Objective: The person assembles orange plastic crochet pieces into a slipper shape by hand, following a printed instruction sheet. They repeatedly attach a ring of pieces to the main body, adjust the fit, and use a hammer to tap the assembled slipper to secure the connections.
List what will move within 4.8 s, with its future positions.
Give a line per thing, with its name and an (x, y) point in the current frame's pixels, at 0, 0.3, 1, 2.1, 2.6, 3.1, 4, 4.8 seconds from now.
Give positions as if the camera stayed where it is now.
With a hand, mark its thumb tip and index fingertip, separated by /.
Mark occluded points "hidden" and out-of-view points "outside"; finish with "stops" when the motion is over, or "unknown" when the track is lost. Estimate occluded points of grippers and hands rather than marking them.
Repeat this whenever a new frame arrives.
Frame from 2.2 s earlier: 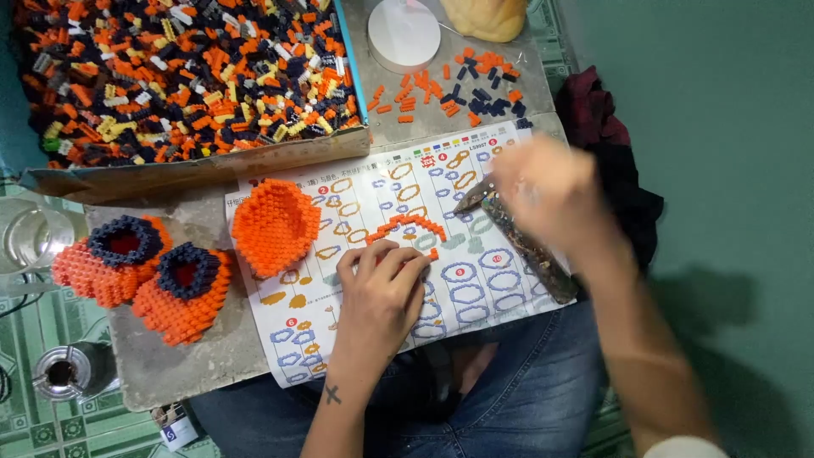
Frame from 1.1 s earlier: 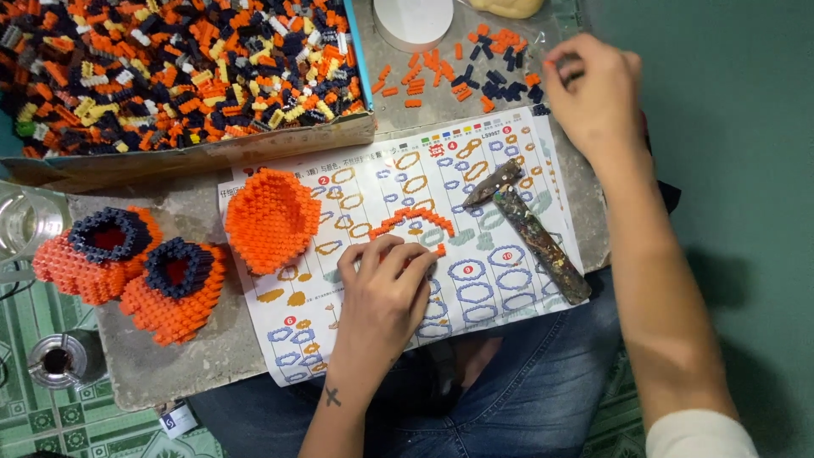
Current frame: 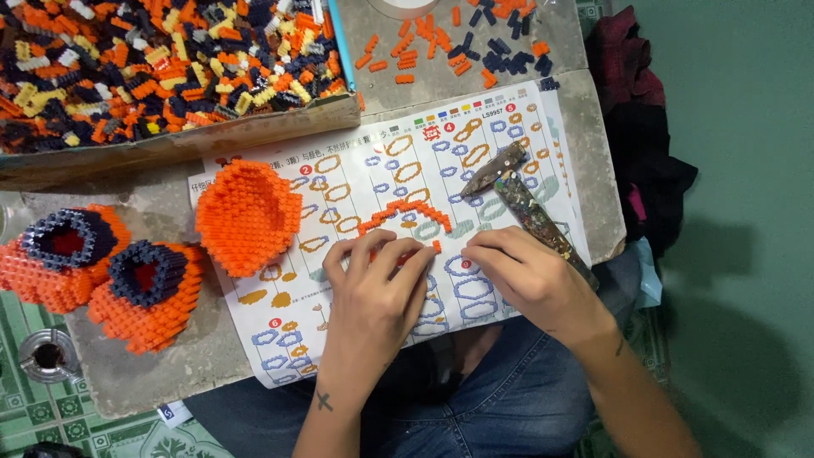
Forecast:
orange brick ring: (404, 216) (404, 216) (404, 216) (394, 224) (395, 223) (404, 222) (423, 219) (377, 311)
small orange brick: (466, 263) hidden hidden (431, 251) (432, 248) (434, 246) hidden hidden
left hand: (429, 274)/(431, 249) (425, 275)/(427, 253) (428, 283)/(429, 259) (424, 281)/(426, 258) (423, 281)/(425, 255) (424, 277)/(429, 256) (439, 266)/(446, 238) (379, 286)/(367, 264)
right hand: (482, 271)/(466, 252) (469, 269)/(466, 253) (462, 276)/(455, 261) (446, 265)/(439, 252) (450, 274)/(431, 247) (458, 274)/(439, 251) outside outside

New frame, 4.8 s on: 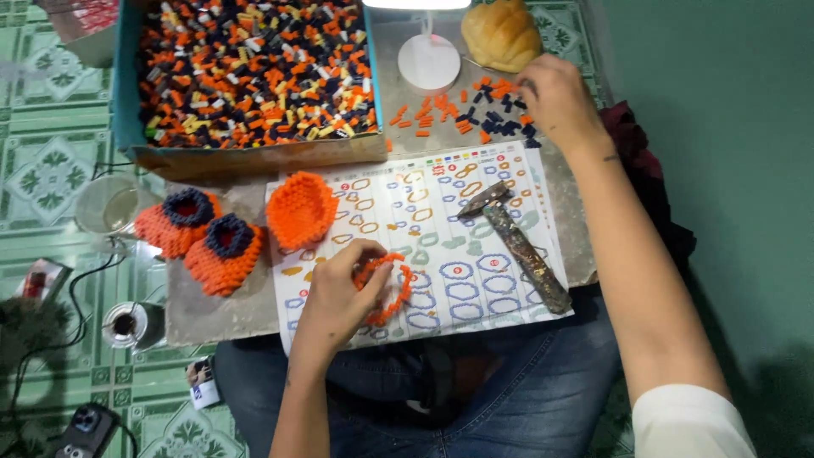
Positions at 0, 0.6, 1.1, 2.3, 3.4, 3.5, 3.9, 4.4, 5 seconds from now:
orange brick ring: (383, 288) (389, 377) (415, 411) (413, 428) (433, 427) (434, 427) (430, 422) (428, 418) (428, 383)
small orange brick: hidden (440, 328) (441, 382) (432, 394) (437, 394) (437, 393) hidden hidden hidden
left hand: (387, 272)/(382, 258) (385, 361)/(390, 334) (421, 401)/(425, 381) (426, 416)/(428, 397) (423, 413)/(431, 395) (422, 412)/(432, 395) (424, 410)/(430, 392) (423, 408)/(429, 392) (373, 376)/(390, 341)
right hand: (523, 89)/(520, 81) (442, 340)/(448, 327) (450, 393)/(447, 377) (441, 406)/(439, 395) (441, 405)/(439, 397) (442, 404)/(440, 396) (439, 407)/(435, 398) (437, 404)/(435, 396) (447, 355)/(442, 330)

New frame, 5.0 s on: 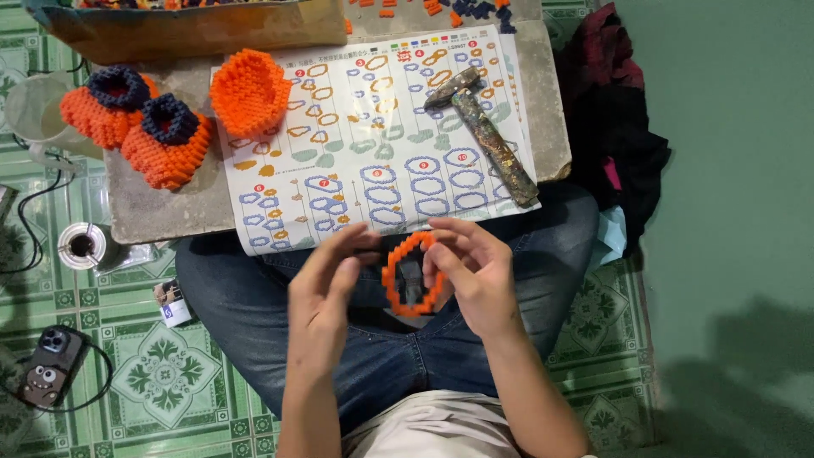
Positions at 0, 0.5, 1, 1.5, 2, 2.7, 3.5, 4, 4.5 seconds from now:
orange brick ring: (413, 274) (391, 189) (394, 187) (402, 185) (405, 190) (405, 189) (403, 194) (413, 200) (436, 199)
orange bowl-shaped brick slipper body: (249, 94) (249, 94) (249, 94) (249, 94) (268, 87) (306, 134) (314, 147) (321, 156) (325, 156)
right hand: (433, 248)/(428, 225) (454, 179)/(445, 129) (419, 208)/(399, 178) (411, 214)/(410, 160) (440, 207)/(440, 146) (447, 198)/(421, 156) (440, 204)/(430, 176) (453, 210)/(446, 191) (476, 204)/(475, 189)

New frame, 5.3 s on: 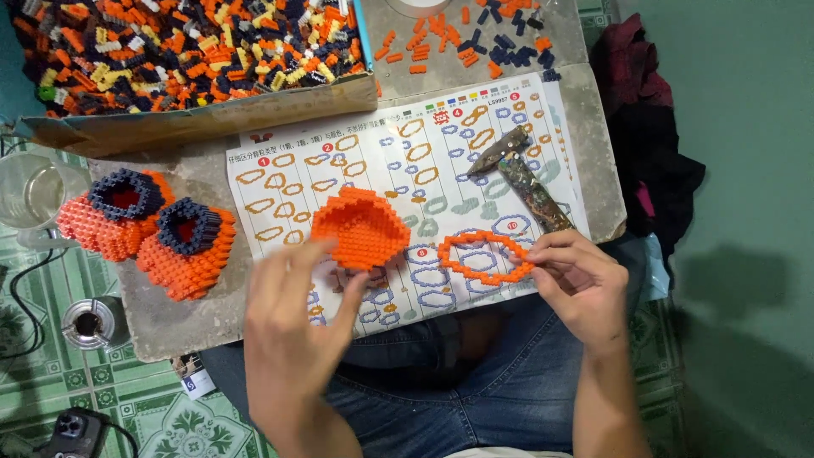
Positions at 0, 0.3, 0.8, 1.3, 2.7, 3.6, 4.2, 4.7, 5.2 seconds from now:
orange brick ring: (487, 257) (502, 249) (388, 235) (380, 235) (379, 236) (387, 247) (392, 248) (386, 239) (380, 233)
orange bowl-shaped brick slipper body: (360, 230) (367, 233) (387, 233) (380, 234) (381, 238) (381, 239) (376, 232) stops
left hand: (360, 280)/(332, 242) (373, 278)/(333, 206) (355, 272)/(336, 220) (340, 260)/(331, 222) (344, 267)/(330, 231) (353, 273)/(333, 240) (250, 394)/(228, 396) (260, 340)/(208, 335) (257, 337)/(212, 327)
right hand: (533, 276)/(531, 258) (552, 268)/(552, 254) (446, 250)/(442, 233) (434, 247)/(429, 228) (431, 244)/(428, 226) (437, 242)/(433, 235) (448, 249)/(445, 232) (441, 248)/(431, 216) (433, 241)/(425, 213)

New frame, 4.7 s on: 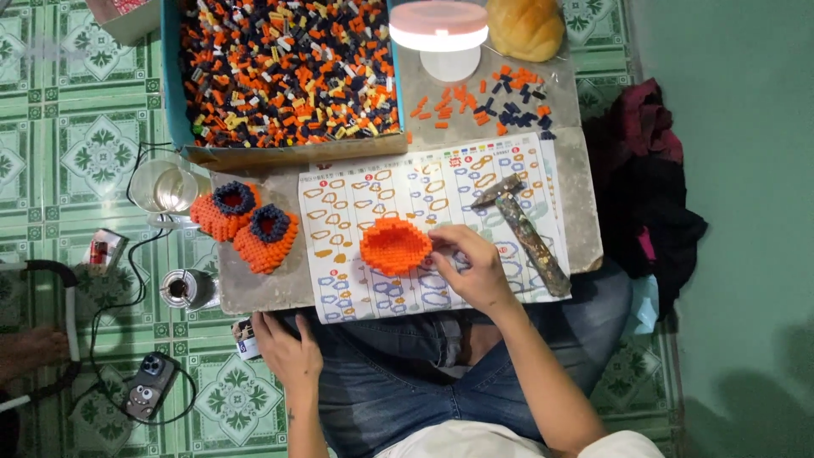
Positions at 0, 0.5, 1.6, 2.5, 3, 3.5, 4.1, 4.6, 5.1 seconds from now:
orange brick ring: (396, 247) (393, 243) (393, 241) (389, 248) (386, 246) (387, 248) (396, 248) (401, 280) (410, 288)
left hand: (300, 317)/(266, 308) (299, 315)/(270, 303) (298, 313)/(264, 302) (317, 360)/(326, 364) unknown
right hand: (435, 258)/(428, 233) (431, 253)/(426, 232) (430, 252)/(426, 230) (428, 257)/(422, 237) (423, 250)/(421, 236) (423, 253)/(421, 237) (431, 256)/(433, 239) (446, 281)/(439, 263) (436, 321)/(443, 271)

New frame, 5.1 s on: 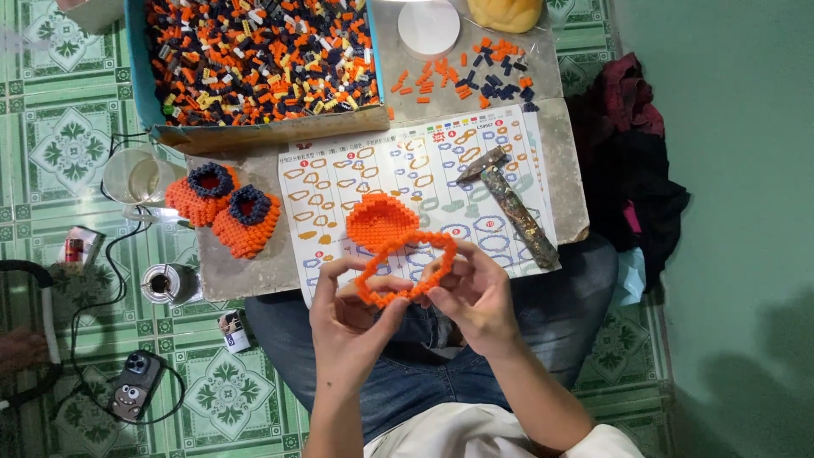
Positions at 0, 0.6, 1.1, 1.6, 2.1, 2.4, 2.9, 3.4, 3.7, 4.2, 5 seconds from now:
orange brick ring: (406, 268) (412, 285) (407, 274) (409, 271) (410, 268) (410, 265) (411, 258) (407, 250) (407, 248) (398, 235) (399, 235)
left hand: (404, 306)/(366, 266) (413, 312)/(384, 279) (401, 311)/(393, 280) (401, 306)/(392, 283) (405, 301)/(398, 283) (403, 300)/(400, 280) (407, 290)/(405, 275) (405, 279)/(403, 266) (407, 276)/(405, 265) (399, 261)/(397, 253) (400, 263)/(399, 245)
right hand: (432, 299)/(438, 250) (430, 303)/(434, 287) (430, 298)/(428, 280) (429, 301)/(428, 285) (425, 307)/(424, 285) (418, 304)/(422, 276) (418, 297)/(420, 264) (411, 285)/(410, 266) (412, 279)/(412, 260) (437, 229)/(436, 222) (459, 242)/(459, 235)

